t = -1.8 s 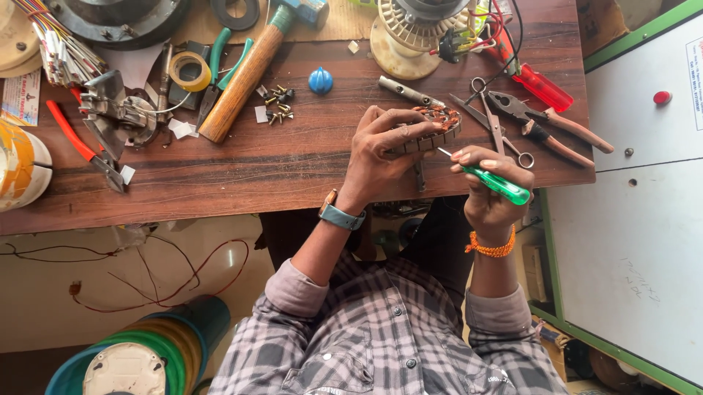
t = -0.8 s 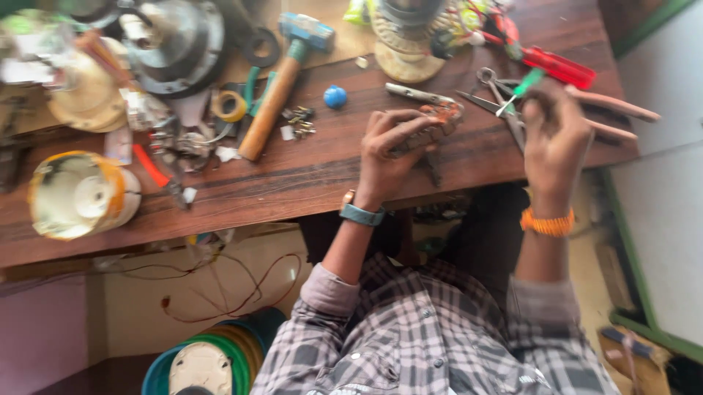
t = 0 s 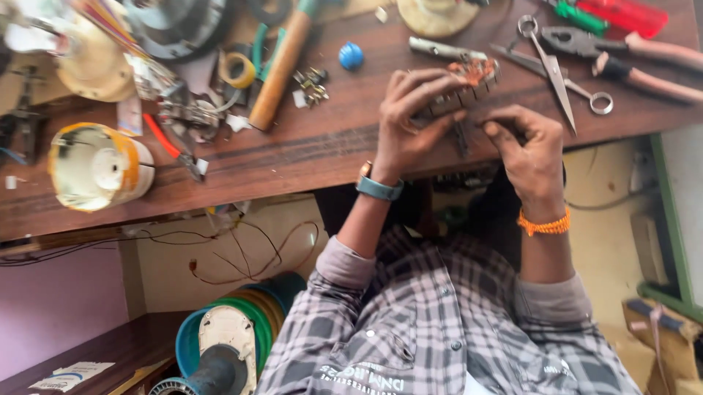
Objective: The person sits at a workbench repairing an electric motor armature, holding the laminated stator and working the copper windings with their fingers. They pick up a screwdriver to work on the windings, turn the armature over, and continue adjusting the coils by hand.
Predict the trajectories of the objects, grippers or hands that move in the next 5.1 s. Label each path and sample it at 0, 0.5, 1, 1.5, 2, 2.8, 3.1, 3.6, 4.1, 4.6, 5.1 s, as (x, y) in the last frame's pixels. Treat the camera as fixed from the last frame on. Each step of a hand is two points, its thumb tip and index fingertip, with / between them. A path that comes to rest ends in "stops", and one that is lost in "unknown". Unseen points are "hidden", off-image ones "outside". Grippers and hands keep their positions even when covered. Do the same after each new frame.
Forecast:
motor stator with copper windings: (459, 88) (457, 91) (457, 89) (447, 91) (464, 75) (465, 62) (470, 59) (481, 64) (457, 76) (452, 75) (459, 71)
left hand: (459, 114)/(458, 80) (461, 115)/(456, 83) (467, 113)/(457, 71) (459, 118)/(413, 21) (472, 106)/(426, 23) (467, 94)/(420, 22) (473, 97)/(467, 47) (486, 87)/(484, 49) (469, 96)/(465, 46) (469, 101)/(405, 3) (480, 106)/outside
right hand: (484, 127)/(483, 120) (504, 104)/(508, 102) (473, 61)/(483, 56) (449, 69)/(466, 59) (484, 102)/(502, 97) (476, 94)/(479, 90) (488, 98)/(488, 92) (520, 69)/(529, 64) (485, 58)/(491, 51) (453, 42)/(474, 29) (466, 45)/(477, 35)

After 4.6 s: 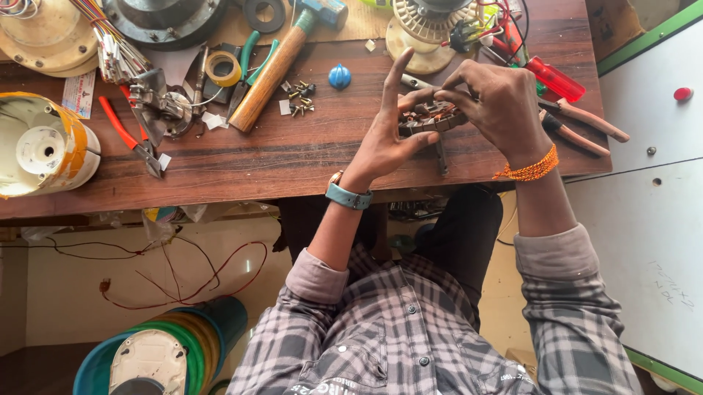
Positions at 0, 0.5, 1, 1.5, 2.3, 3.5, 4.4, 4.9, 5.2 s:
motor stator with copper windings: (432, 117) (439, 116) (452, 108) (451, 109) (452, 108) (455, 113) (438, 117) (445, 112) (448, 113)
left hand: (443, 141)/(401, 55) (452, 146)/(426, 55) (450, 140)/(437, 72) (448, 138)/(443, 82) (442, 138)/(436, 82) (447, 133)/(459, 102) (442, 148)/(417, 51) (447, 144)/(427, 58) (442, 144)/(430, 68)
right hand: (436, 92)/(452, 85) (446, 96)/(456, 90) (457, 134)/(468, 137) (459, 145)/(469, 149) (470, 141)/(460, 142) (492, 136)/(493, 132) (450, 80)/(454, 79) (458, 111)/(465, 109) (450, 133)/(458, 133)

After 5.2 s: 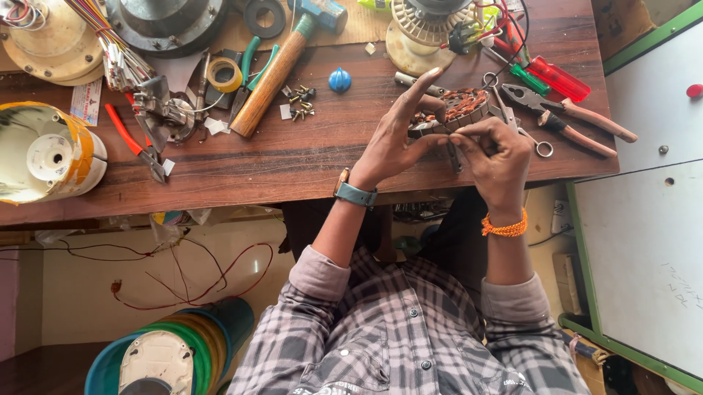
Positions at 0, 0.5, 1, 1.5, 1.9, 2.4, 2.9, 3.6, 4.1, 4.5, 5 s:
motor stator with copper windings: (450, 113) (450, 113) (454, 114) (450, 114) (444, 111) (436, 110) (437, 110) (451, 103) (460, 106) (459, 113) (459, 115)
left hand: (446, 144)/(432, 69) (447, 144)/(433, 69) (454, 136)/(462, 102) (445, 135)/(454, 104) (451, 138)/(454, 83) (444, 133)/(418, 40) (453, 135)/(431, 36) (452, 142)/(436, 56) (456, 132)/(471, 97) (452, 133)/(458, 104) (460, 134)/(465, 104)
right hand: (453, 134)/(461, 133) (456, 139)/(463, 140) (471, 136)/(477, 134) (466, 122)/(475, 119) (463, 97)/(467, 93) (441, 100)/(444, 95) (437, 102)/(452, 94) (459, 142)/(464, 139) (487, 142)/(491, 143) (497, 120)/(504, 126) (483, 89)/(488, 89)

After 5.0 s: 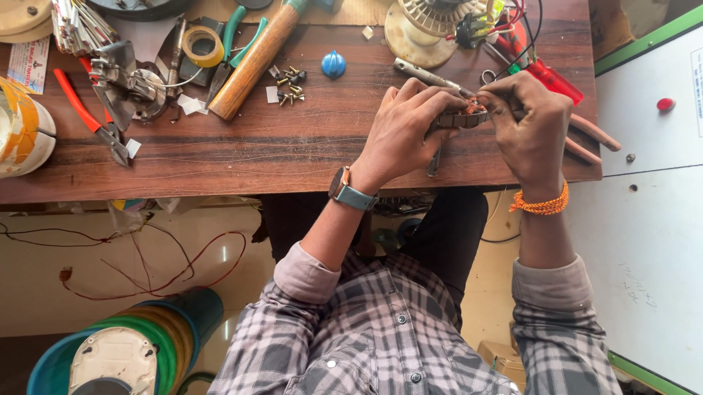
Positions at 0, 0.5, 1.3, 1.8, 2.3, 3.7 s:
motor stator with copper windings: (455, 115) (449, 106) (461, 101) (467, 102) (464, 97) (461, 97)
left hand: (454, 135)/(462, 105) (454, 148)/(441, 48) (462, 140)/(447, 50) (465, 141)/(463, 55) (459, 140)/(462, 105) (459, 137)/(468, 94)
right hand: (481, 91)/(486, 92) (459, 88)/(475, 82) (464, 136)/(469, 141) (474, 136)/(475, 138) (471, 129)/(471, 136) (474, 129)/(465, 142)

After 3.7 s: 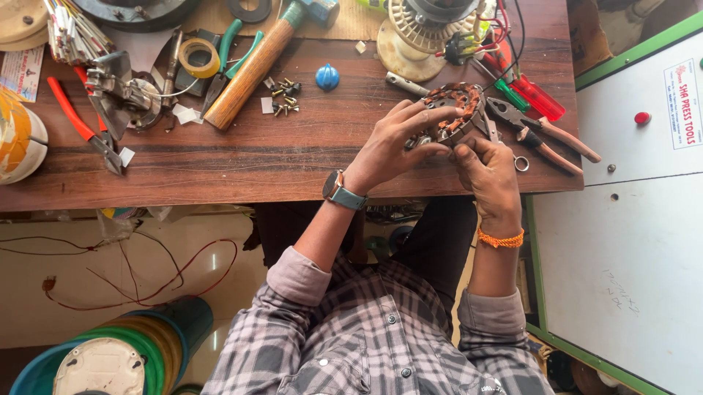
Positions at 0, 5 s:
left hand: (446, 154)/(455, 114) (187, 234)/(165, 228)

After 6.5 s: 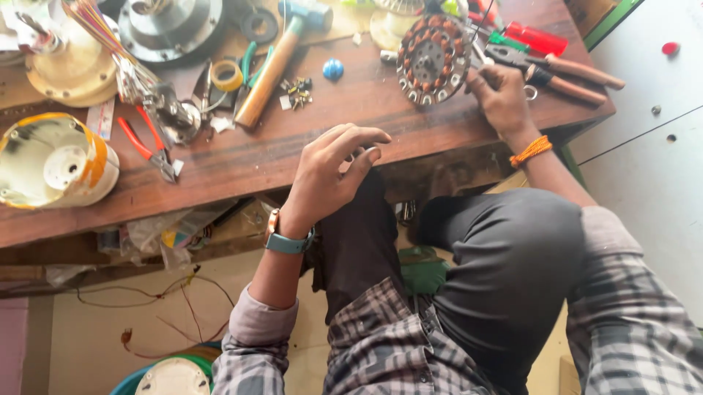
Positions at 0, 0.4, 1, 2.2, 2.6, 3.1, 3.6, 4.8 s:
motor stator with copper windings: (434, 59) (442, 69) (441, 96) (436, 73) (431, 72) (426, 54) (442, 68) (448, 69)
left hand: (378, 147)/(384, 133) (444, 52)/(471, 36) (433, 87)/(442, 56) (439, 91)/(431, 58) (439, 87)/(428, 52) (436, 74)/(421, 27) (449, 82)/(444, 45) (462, 77)/(459, 50)
right hand: (462, 68)/(462, 85) (459, 86)/(461, 90) (470, 105)/(470, 111) (483, 75)/(471, 71) (472, 80)/(465, 76) (460, 112)/(451, 102) (487, 51)/(487, 44) (446, 48)/(459, 33)

